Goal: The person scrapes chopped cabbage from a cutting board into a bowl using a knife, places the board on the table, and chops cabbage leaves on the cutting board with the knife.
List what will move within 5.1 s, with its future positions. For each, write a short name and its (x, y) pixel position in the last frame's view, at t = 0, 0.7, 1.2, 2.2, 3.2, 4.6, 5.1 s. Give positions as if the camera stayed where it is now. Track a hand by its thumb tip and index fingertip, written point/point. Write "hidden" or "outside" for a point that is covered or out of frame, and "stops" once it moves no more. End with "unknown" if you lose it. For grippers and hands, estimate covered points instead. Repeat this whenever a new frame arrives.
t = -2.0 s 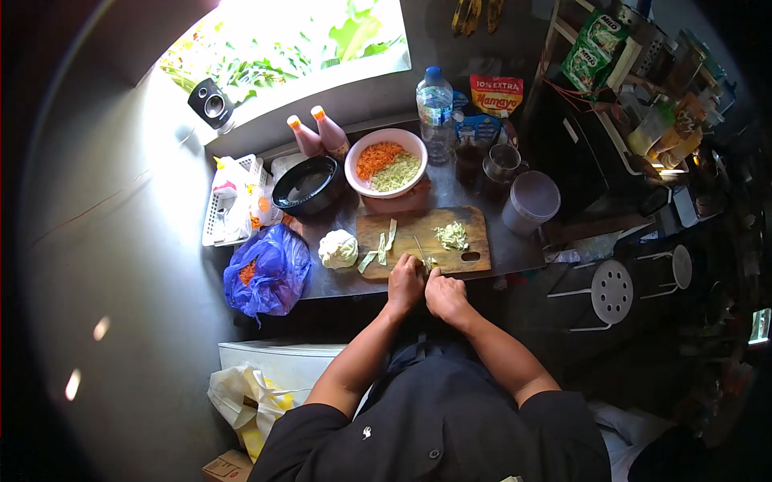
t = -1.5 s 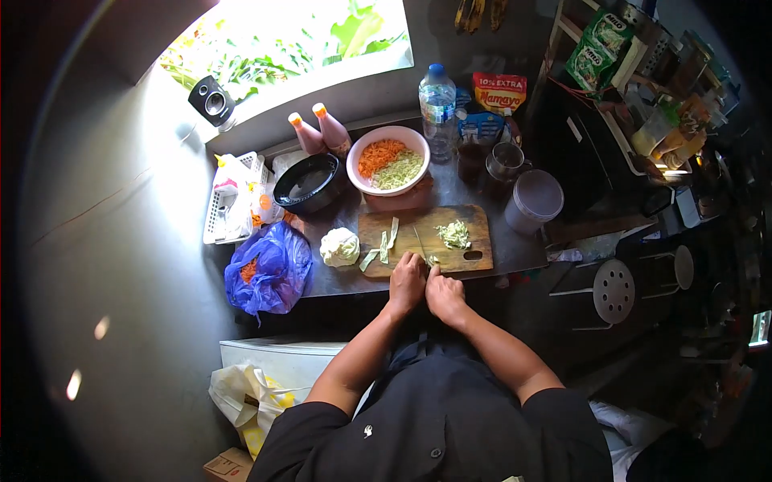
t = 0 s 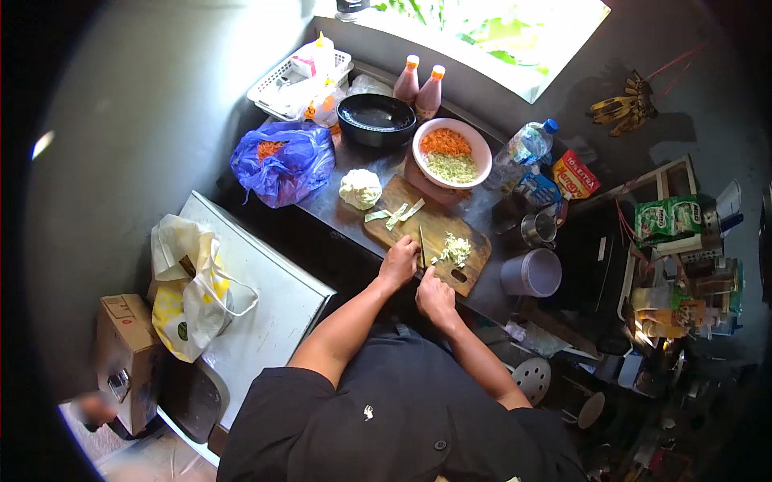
kitchen knife: (422, 249) (423, 251) (429, 258) (439, 253) (429, 242) (435, 233) (433, 237)
cabbage leaf strip: (397, 216) (397, 216) (397, 216) (397, 216) (397, 216) (424, 240) (424, 240)
left hand: (418, 251)/(417, 249) (418, 253)/(419, 249) (419, 253)/(418, 249) (406, 239)/(407, 229) (427, 244)/(425, 239) (426, 243)/(427, 236) (429, 238)/(430, 231)
right hand: (425, 283)/(432, 274) (430, 285)/(433, 274) (441, 287)/(444, 279) (450, 281)/(458, 277) (433, 266)/(442, 269) (437, 256)/(446, 257) (440, 266)/(445, 261)

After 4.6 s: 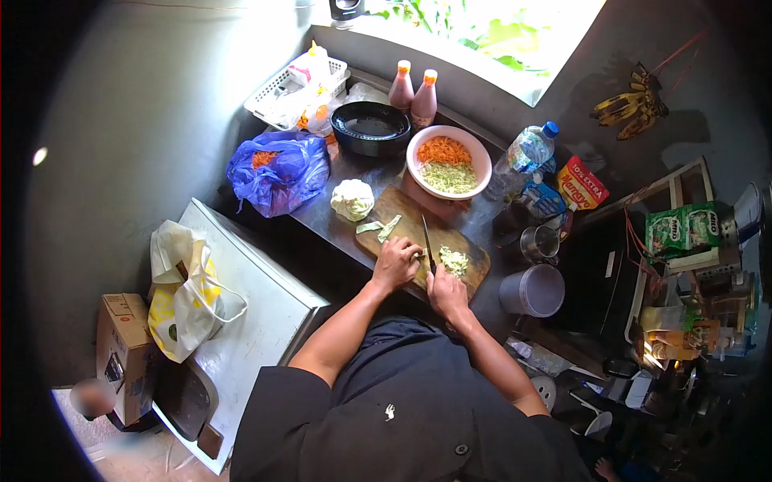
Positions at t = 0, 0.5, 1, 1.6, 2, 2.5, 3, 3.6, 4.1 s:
right hand: (429, 271)/(439, 272) (432, 281)/(439, 276) (431, 276)/(433, 275) (427, 282)/(432, 278) (425, 276)/(429, 273) (432, 285)/(436, 281) stops

